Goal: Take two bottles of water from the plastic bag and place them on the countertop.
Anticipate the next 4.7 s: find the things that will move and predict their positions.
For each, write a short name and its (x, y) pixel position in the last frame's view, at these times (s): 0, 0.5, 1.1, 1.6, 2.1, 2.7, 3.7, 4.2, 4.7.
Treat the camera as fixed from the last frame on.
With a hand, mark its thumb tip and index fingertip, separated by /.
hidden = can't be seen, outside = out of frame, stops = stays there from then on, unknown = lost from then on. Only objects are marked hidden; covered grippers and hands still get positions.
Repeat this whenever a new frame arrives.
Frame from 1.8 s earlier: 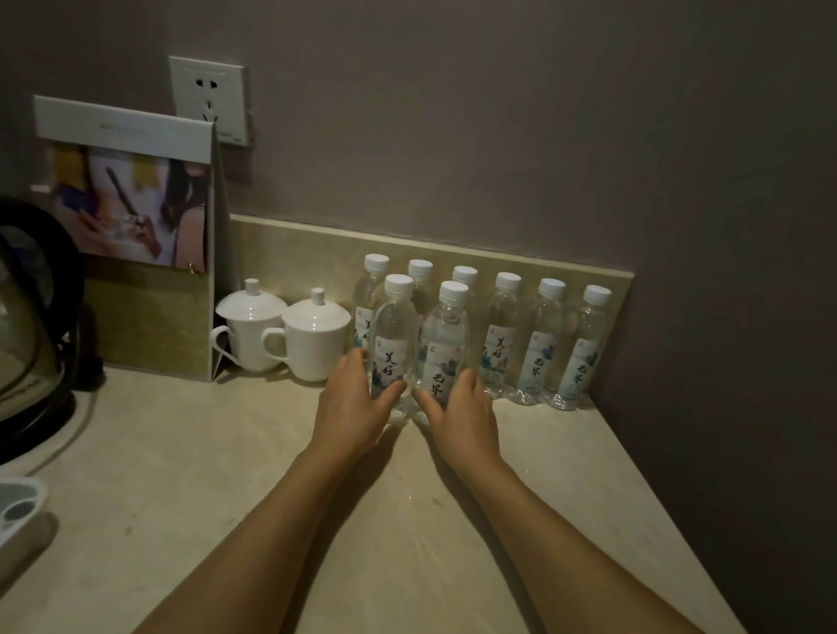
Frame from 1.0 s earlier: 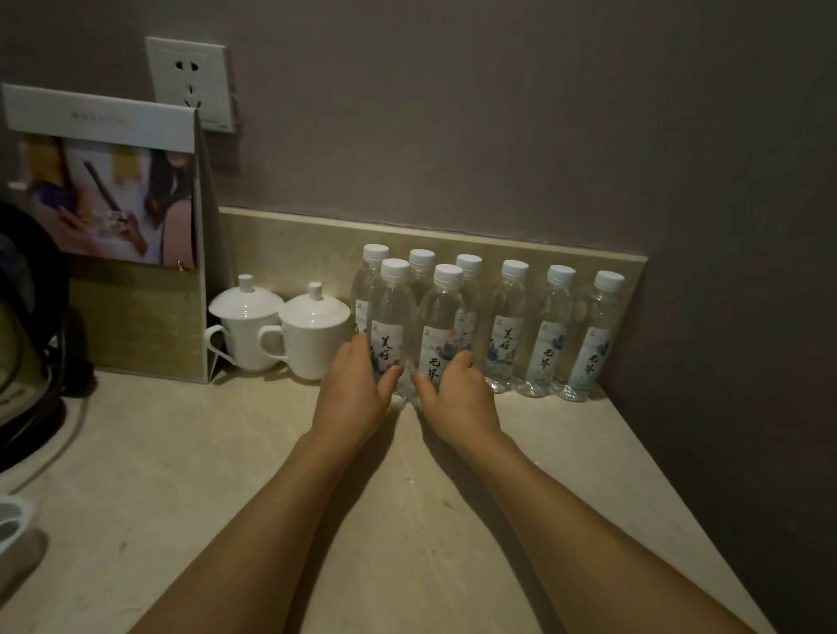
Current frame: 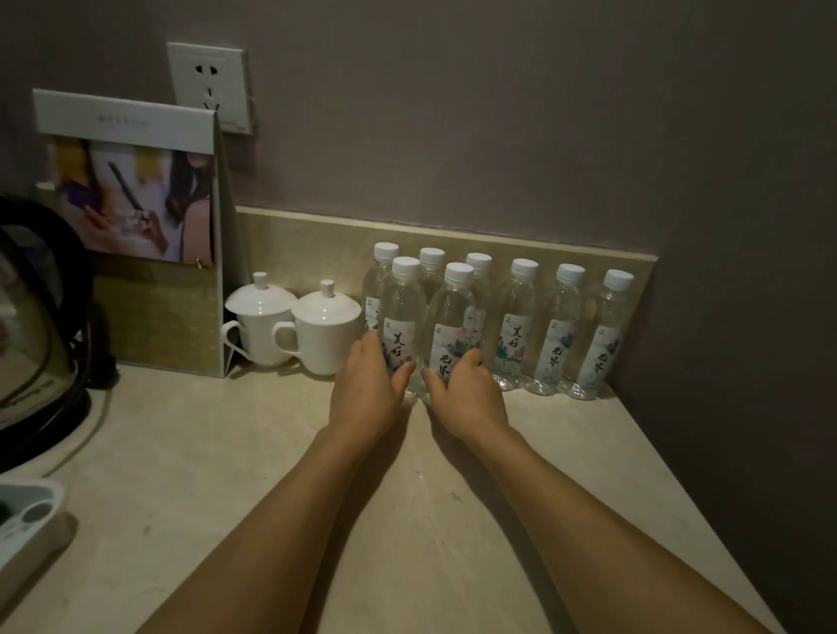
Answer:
left hand: (410, 359)/(388, 340) (415, 372)/(389, 345) (416, 365)/(378, 354) (624, 340)/(607, 354) outside outside outside outside outside
right hand: (427, 365)/(468, 352) (428, 375)/(463, 359) (435, 376)/(472, 361) (653, 364)/(630, 350) outside outside outside outside outside

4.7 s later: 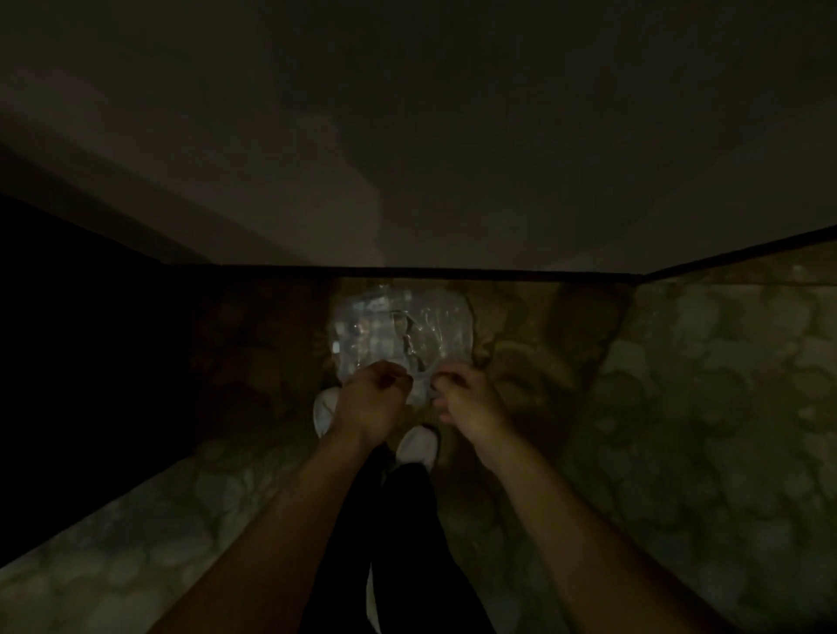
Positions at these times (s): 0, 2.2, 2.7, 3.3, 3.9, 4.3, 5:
clear water bottle with white cap: hidden hidden hidden (390, 332) (409, 332) (414, 327) (395, 329)
clear water bottle with bluish-white cap: hidden hidden hidden hidden hidden (422, 305) (441, 316)
left hand: (405, 372)/(409, 371) (409, 318)/(388, 310) (393, 325)/(377, 319) (372, 315)/(385, 319) (409, 317)/(400, 306) (415, 318)/(407, 307) (419, 290)/(399, 279)

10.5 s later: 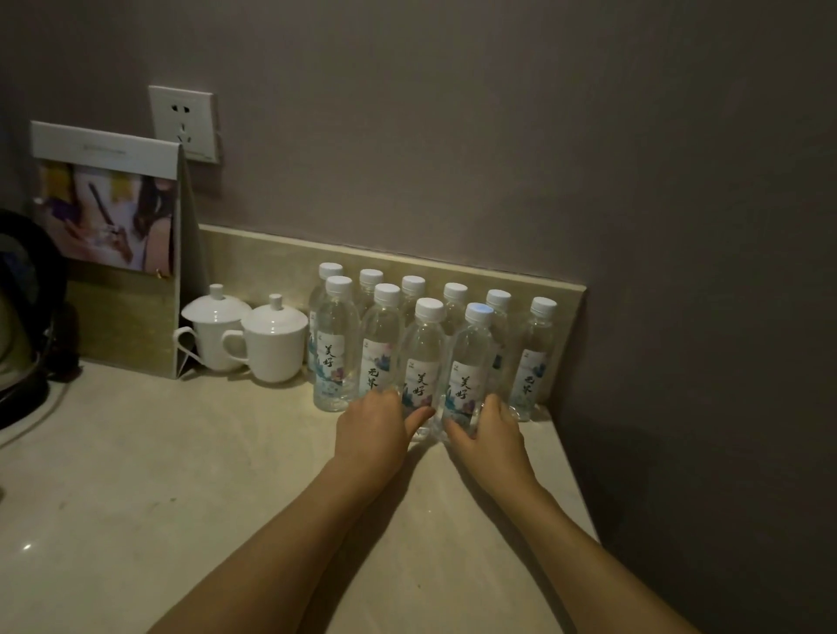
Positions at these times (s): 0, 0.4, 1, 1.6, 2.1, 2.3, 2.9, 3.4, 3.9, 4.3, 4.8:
left hand: (430, 401)/(398, 401) (430, 396)/(403, 410) (432, 391)/(408, 412) (434, 391)/(409, 412) (433, 392)/(409, 414) (433, 390)/(411, 413) (447, 388)/(425, 420) (579, 386)/(545, 413) outside outside outside
right hand: (444, 416)/(471, 398) (446, 404)/(478, 393) (446, 403)/(480, 391) (449, 403)/(476, 393) (447, 403)/(476, 395) (448, 403)/(476, 398) (462, 402)/(494, 392) (596, 404)/(596, 407) outside outside outside

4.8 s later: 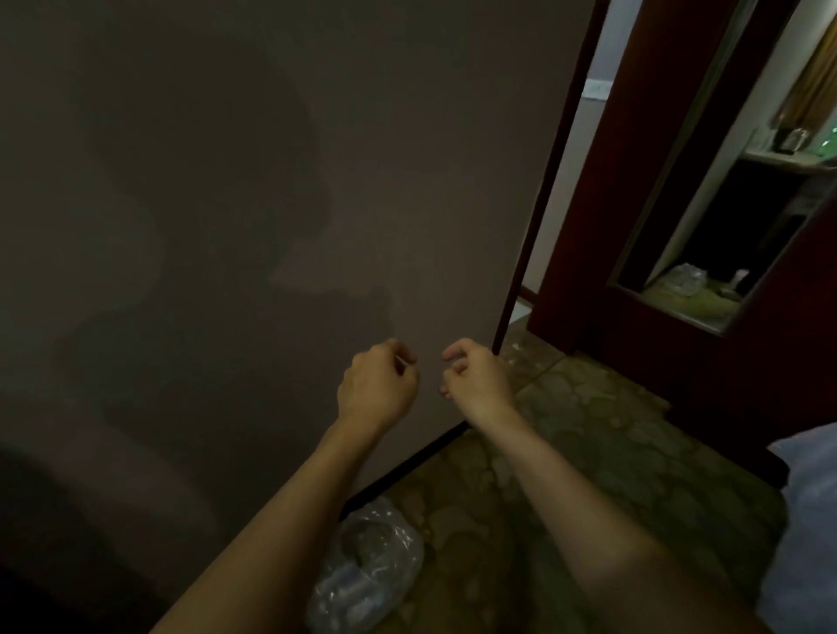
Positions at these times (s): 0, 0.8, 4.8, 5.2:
clear water bottle with white cap: hidden hidden (356, 521) (331, 506)
clear water bottle with white cap: hidden hidden (344, 501) (330, 477)
left hand: (412, 363)/(418, 357) (362, 414)/(367, 413) (356, 509)/(365, 518) (346, 498)/(350, 512)
right hand: (448, 369)/(440, 359) (385, 419)/(382, 416) (344, 499)/(353, 503) (337, 477)/(343, 482)

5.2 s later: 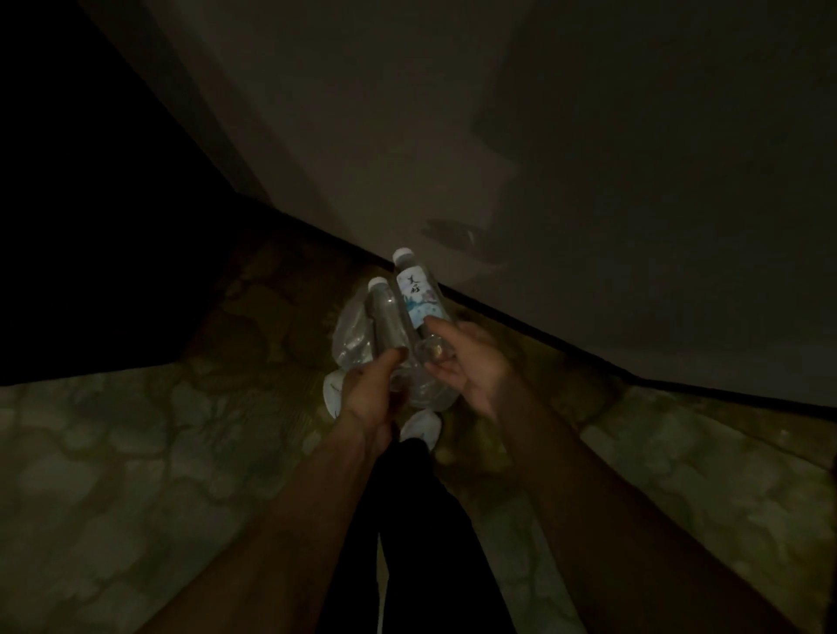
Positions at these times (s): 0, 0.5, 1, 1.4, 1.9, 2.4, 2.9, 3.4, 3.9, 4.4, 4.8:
clear water bottle with white cap: (390, 327) (337, 297) hidden hidden hidden hidden hidden hidden hidden hidden hidden
clear water bottle with white cap: (421, 302) (407, 281) hidden hidden hidden hidden hidden hidden hidden hidden hidden
left hand: (408, 348)/(402, 354) (364, 368)/(330, 339) unknown
right hand: (423, 320)/(429, 323) (396, 354)/(417, 316) unknown

